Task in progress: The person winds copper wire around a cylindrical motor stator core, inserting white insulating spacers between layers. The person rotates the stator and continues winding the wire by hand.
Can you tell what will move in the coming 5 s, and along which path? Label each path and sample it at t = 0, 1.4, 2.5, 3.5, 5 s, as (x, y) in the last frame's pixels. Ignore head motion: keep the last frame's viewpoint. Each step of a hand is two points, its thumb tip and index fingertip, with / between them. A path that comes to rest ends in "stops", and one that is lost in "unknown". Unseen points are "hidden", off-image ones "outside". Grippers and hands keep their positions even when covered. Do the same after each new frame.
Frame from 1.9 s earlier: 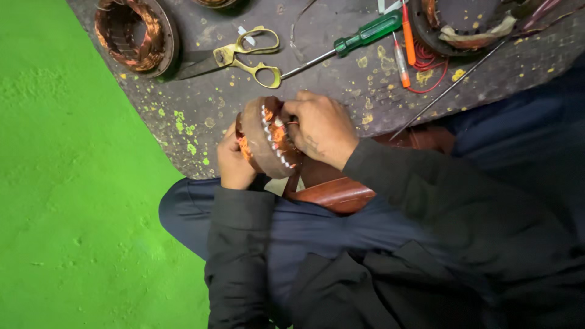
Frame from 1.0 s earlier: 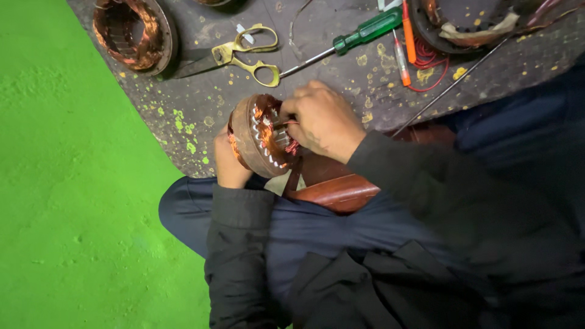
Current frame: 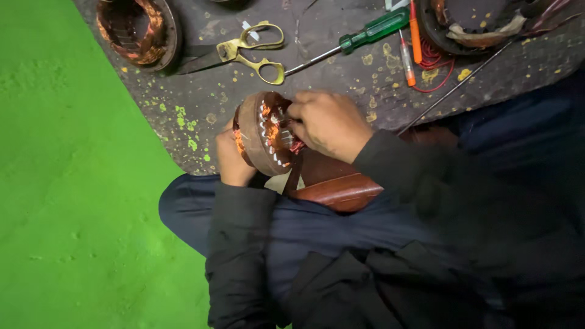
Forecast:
left hand: (266, 128)/(258, 113) (261, 136)/(246, 119) (255, 109)/(249, 92) (239, 111)/(244, 99) (257, 124)/(250, 113)
right hand: (295, 127)/(296, 119) (287, 131)/(291, 125) (288, 108)/(297, 98) (290, 105)/(292, 98) (289, 121)/(282, 108)

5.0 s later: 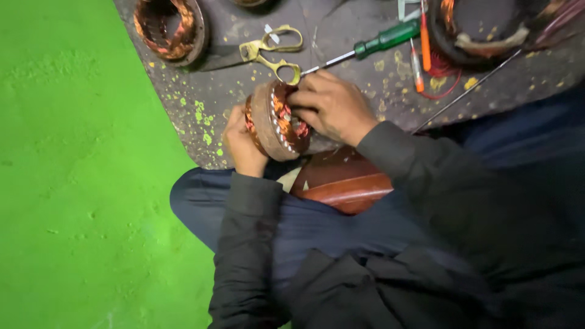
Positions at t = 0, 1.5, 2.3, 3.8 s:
left hand: (268, 117)/(263, 106) (278, 110)/(272, 96) (281, 109)/(256, 86) (259, 105)/(272, 95)
right hand: (299, 114)/(294, 101) (307, 108)/(300, 92) (309, 104)/(314, 102) (303, 109)/(306, 104)

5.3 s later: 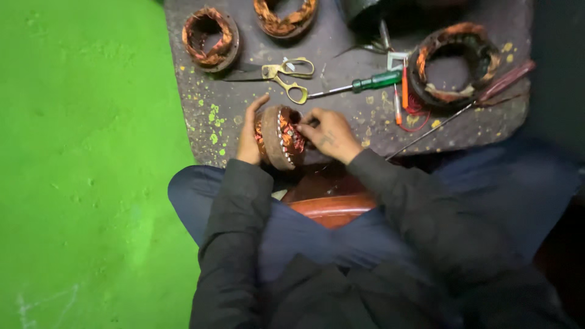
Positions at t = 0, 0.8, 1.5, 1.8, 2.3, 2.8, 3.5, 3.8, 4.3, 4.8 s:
copper-wound stator with white spacers: (281, 138) (265, 142) (266, 138) (276, 134) (277, 137) (278, 139) (289, 110) (274, 108) (280, 91) (288, 100)
left hand: (265, 122)/(265, 106) (261, 116)/(268, 112) (258, 116)/(266, 110) (261, 112)/(273, 105) (263, 117)/(273, 110) (260, 117)/(270, 109) (263, 144)/(271, 103) (240, 120)/(284, 93) (241, 114)/(271, 88) (244, 120)/(271, 94)
right hand: (301, 129)/(307, 125) (291, 161)/(282, 138) (285, 156)/(282, 139) (288, 128)/(291, 118) (289, 120)/(294, 118) (292, 110)/(298, 107) (257, 79)/(281, 81) (215, 54)/(244, 73) (301, 154)/(292, 129) (296, 140)/(308, 116)

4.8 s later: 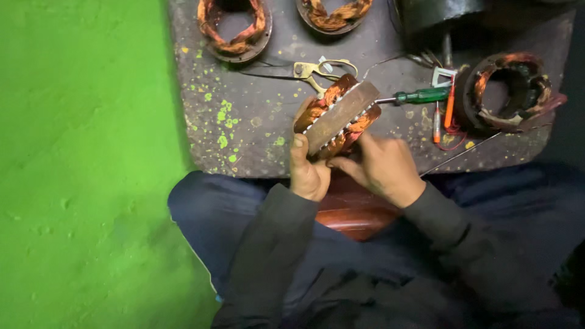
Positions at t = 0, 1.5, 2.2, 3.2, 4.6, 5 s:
copper-wound stator with white spacers: (338, 117) (339, 125) (345, 125) (347, 129) (343, 129) (348, 132)
left hand: (296, 142)/(311, 103) (280, 146)/(317, 117) (285, 145)/(330, 125) (291, 144)/(331, 125) (282, 142)/(330, 120) (283, 143)/(329, 123)
right hand: (336, 162)/(354, 136) (353, 160)/(354, 151) (359, 161)/(358, 151) (356, 167)/(356, 156) (361, 182)/(357, 151) (366, 179)/(364, 159)

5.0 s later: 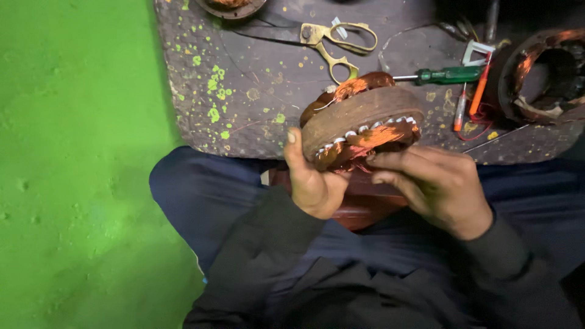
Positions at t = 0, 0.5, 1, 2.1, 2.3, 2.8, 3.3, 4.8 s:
copper-wound stator with white spacers: (362, 123) (354, 125) (346, 138) (347, 174) (334, 175) (327, 149) (336, 157) (346, 159)
left hand: (284, 129)/(341, 107) (284, 133)/(337, 115) (276, 142)/(323, 121) (305, 170)/(324, 139) (345, 158)/(350, 124) (352, 141)/(355, 121) (358, 147)/(354, 121) (321, 136)/(339, 130)
right hand: (376, 182)/(378, 160) (360, 188)/(350, 163) (361, 193)/(342, 168) (397, 149)/(372, 117) (361, 156)/(337, 132) (401, 144)/(406, 111) (379, 142)/(386, 136) (378, 148)/(378, 115)

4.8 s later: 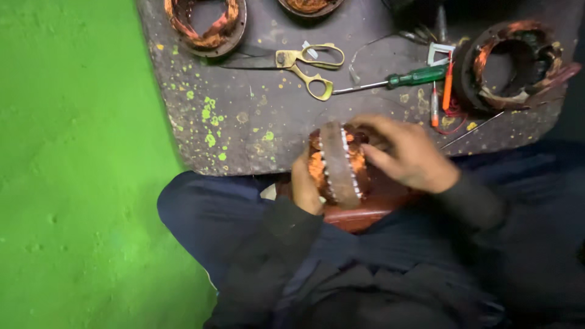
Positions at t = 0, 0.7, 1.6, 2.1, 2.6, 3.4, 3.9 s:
copper-wound stator with white spacers: (339, 164) (318, 173) (309, 168) (312, 178) (313, 170) (321, 168) (322, 175)
right hand: (365, 150)/(360, 120) (367, 168)/(346, 149) (368, 160)/(358, 126) (352, 159)/(338, 129) (358, 161)/(340, 125) (349, 154)/(333, 116) (348, 158)/(326, 130)

